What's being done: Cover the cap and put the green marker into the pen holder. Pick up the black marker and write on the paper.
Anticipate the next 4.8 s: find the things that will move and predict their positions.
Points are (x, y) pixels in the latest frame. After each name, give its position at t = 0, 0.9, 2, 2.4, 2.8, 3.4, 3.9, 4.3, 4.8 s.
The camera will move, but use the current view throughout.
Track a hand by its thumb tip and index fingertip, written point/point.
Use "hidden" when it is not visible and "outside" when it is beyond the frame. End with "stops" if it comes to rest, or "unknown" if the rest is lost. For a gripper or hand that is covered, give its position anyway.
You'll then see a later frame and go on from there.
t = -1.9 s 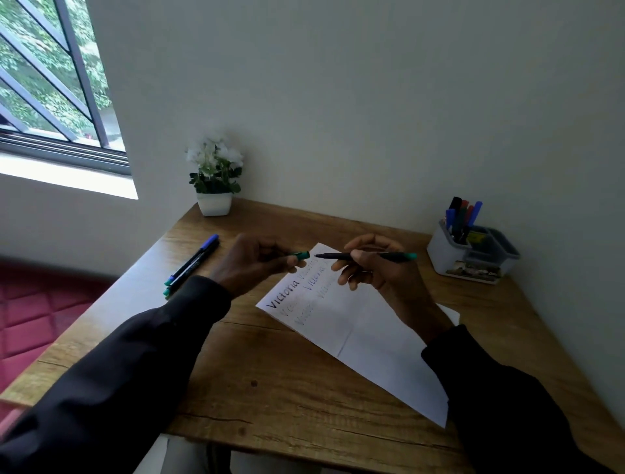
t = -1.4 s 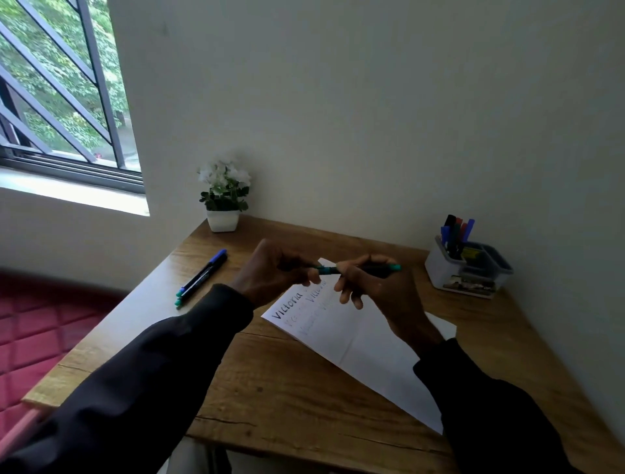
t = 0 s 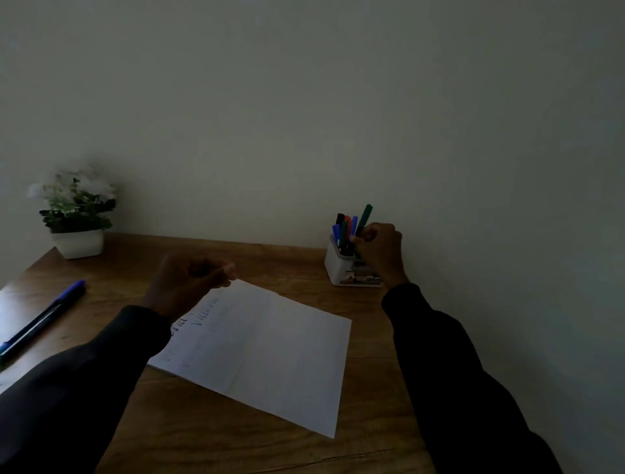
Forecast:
green marker: (359, 229) (354, 241) stops
black marker: (37, 332) (37, 332) (37, 332) (35, 341) (108, 269) (210, 259) (271, 265) (262, 277) (258, 279)
green marker cap: (366, 214) (358, 234) stops
black marker cap: (71, 298) (71, 298) (71, 298) (91, 297) (111, 297) (175, 273) (182, 286) (181, 291) (181, 294)
left hand: (231, 269)/(231, 272) (187, 275)/(188, 270) outside outside (34, 323)/(46, 305) (173, 281)/(178, 281) (178, 290)/(182, 289) (184, 293)/(193, 288) (183, 295)/(195, 287)
right hand: (351, 238)/(359, 240) (346, 239)/(361, 240) (91, 304)/(83, 298) (53, 325)/(39, 327) (114, 273)/(104, 267) (194, 245)/(179, 266) (247, 273)/(240, 273) (239, 288)/(241, 291) (235, 292)/(237, 295)

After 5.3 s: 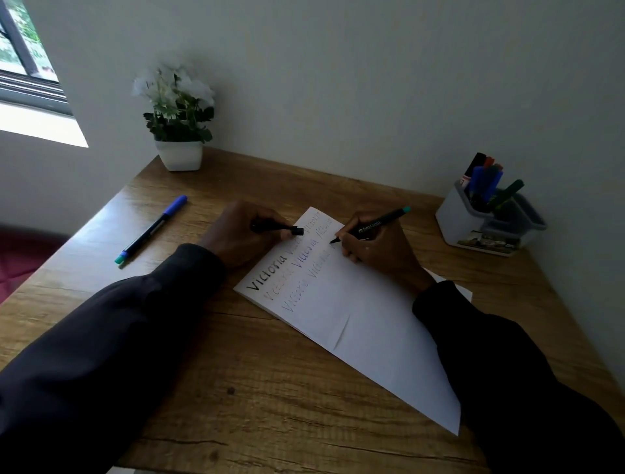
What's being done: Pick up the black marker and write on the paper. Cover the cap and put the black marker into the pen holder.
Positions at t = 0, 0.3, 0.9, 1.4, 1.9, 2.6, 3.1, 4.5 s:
black marker: (371, 225) (372, 223) (374, 223) (372, 223) (377, 222) (378, 221) (381, 220) (400, 208)
right hand: (341, 234)/(344, 239) (341, 229)/(345, 237) (342, 227)/(345, 234) (343, 227)/(344, 233) (346, 226)/(348, 233) (347, 224)/(350, 230) (352, 224)/(352, 229) (367, 206)/(365, 209)

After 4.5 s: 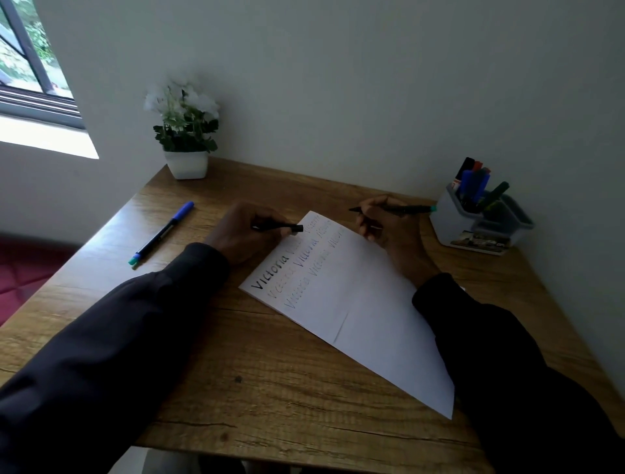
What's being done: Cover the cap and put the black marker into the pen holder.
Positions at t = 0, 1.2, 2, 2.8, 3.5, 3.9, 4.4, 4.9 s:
black marker: (394, 209) (367, 252) (343, 227) (503, 194) (492, 185) hidden hidden hidden
black marker cap: (280, 226) (286, 249) (296, 229) (529, 171) (502, 173) hidden hidden hidden
left hand: (283, 230)/(295, 224) (288, 260)/(296, 247) (303, 237)/(305, 228) (334, 216)/(330, 214) (315, 226)/(318, 223) (312, 227)/(314, 223) (284, 227)/(285, 219) (239, 237)/(239, 239)
right hand: (363, 208)/(361, 212) (355, 246)/(344, 247) (362, 224)/(361, 222) (505, 193)/(545, 153) (495, 184)/(506, 168) (497, 187)/(506, 183) (466, 192)/(464, 186) (320, 233)/(319, 228)

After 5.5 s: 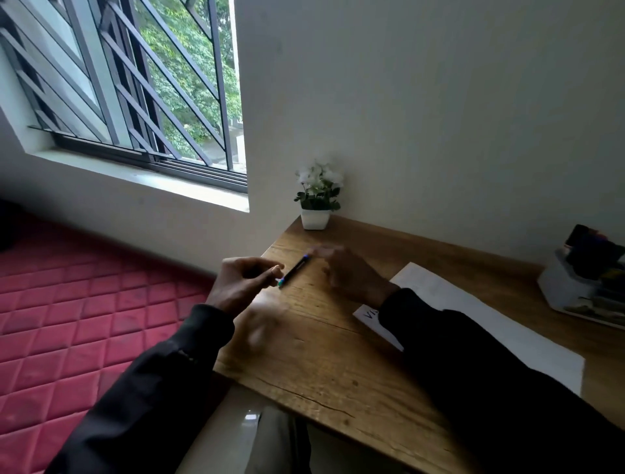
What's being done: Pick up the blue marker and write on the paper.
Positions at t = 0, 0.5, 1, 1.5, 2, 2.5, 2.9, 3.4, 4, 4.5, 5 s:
blue marker: (294, 270) (332, 253) (416, 261) (444, 273) (462, 313) (460, 334) (459, 336) (463, 337) (468, 336) (464, 334) (464, 331)
blue marker cap: (307, 257) (344, 262) (384, 267) (395, 277) (384, 293) (384, 301) stops
left hand: (280, 270)/(280, 267) (298, 262)/(298, 255) (385, 273)/(389, 262) (391, 279)/(395, 279) (390, 295)/(389, 294) (387, 300)/(388, 296) stops
right hand: (327, 270)/(309, 255) (338, 258)/(334, 255) (411, 251)/(407, 258) (437, 264)/(410, 271) (428, 319)/(427, 322) (419, 333)/(421, 333) (419, 334)/(421, 333) (424, 338)/(429, 342) (427, 339)/(434, 342) (425, 330)/(428, 334) (426, 326)/(430, 332)

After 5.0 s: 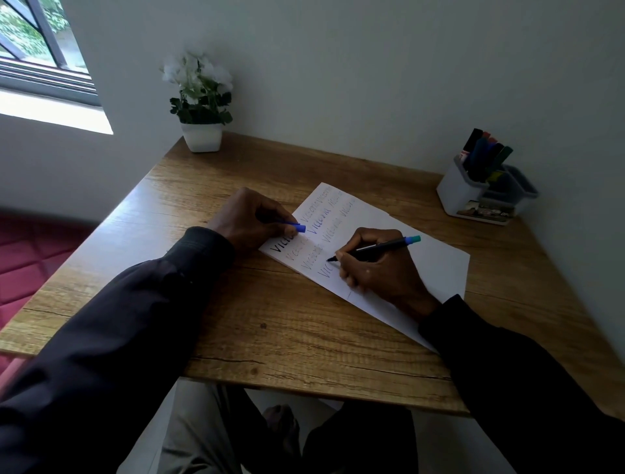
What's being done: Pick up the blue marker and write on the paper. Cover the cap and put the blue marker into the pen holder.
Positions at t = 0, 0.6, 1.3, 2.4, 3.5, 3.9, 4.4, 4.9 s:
blue marker: (374, 249) (378, 248) (380, 244) (378, 242) (400, 225) (414, 190) (398, 192) (383, 199)
blue marker cap: (296, 228) (295, 228) (296, 227) (296, 228) (296, 222) (329, 185) (345, 192) (334, 200)
left hand: (293, 230)/(298, 221) (292, 230)/(296, 220) (293, 230)/(297, 220) (293, 229)/(298, 221) (295, 225)/(298, 216) (327, 194)/(332, 183) (347, 198)/(354, 186) (335, 207)/(341, 196)
right hand: (338, 250)/(341, 255) (341, 249)/(345, 255) (343, 245)/(349, 251) (343, 242)/(348, 247) (364, 223)/(359, 221) (378, 181)/(371, 184) (369, 186)/(366, 192) (356, 195)/(355, 199)

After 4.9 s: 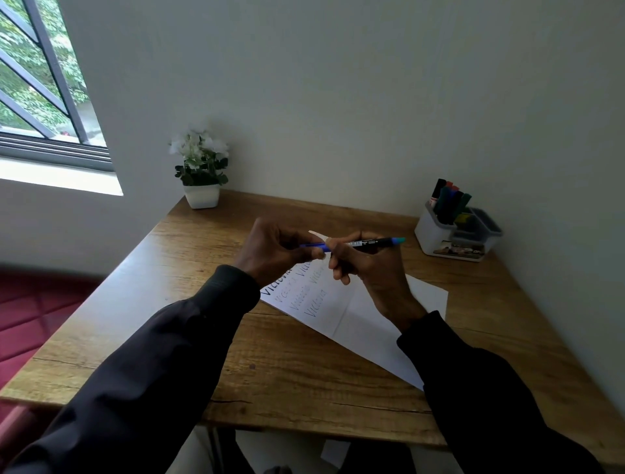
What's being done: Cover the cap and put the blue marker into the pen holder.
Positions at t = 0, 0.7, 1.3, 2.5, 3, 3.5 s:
blue marker: (355, 244) (349, 250) (338, 234) (475, 192) (452, 208) (452, 209)
blue marker cap: (313, 247) (309, 252) (313, 237) (489, 175) (457, 200) (455, 201)
left hand: (315, 253)/(320, 243) (311, 257)/(316, 248) (318, 243)/(317, 236) (358, 227)/(354, 221) (348, 228)/(347, 223) (331, 231)/(330, 229)
right hand: (331, 242)/(331, 246) (324, 248)/(325, 252) (346, 241)/(350, 217) (471, 193)/(498, 157) (461, 200)/(464, 188) (463, 207)/(463, 190)

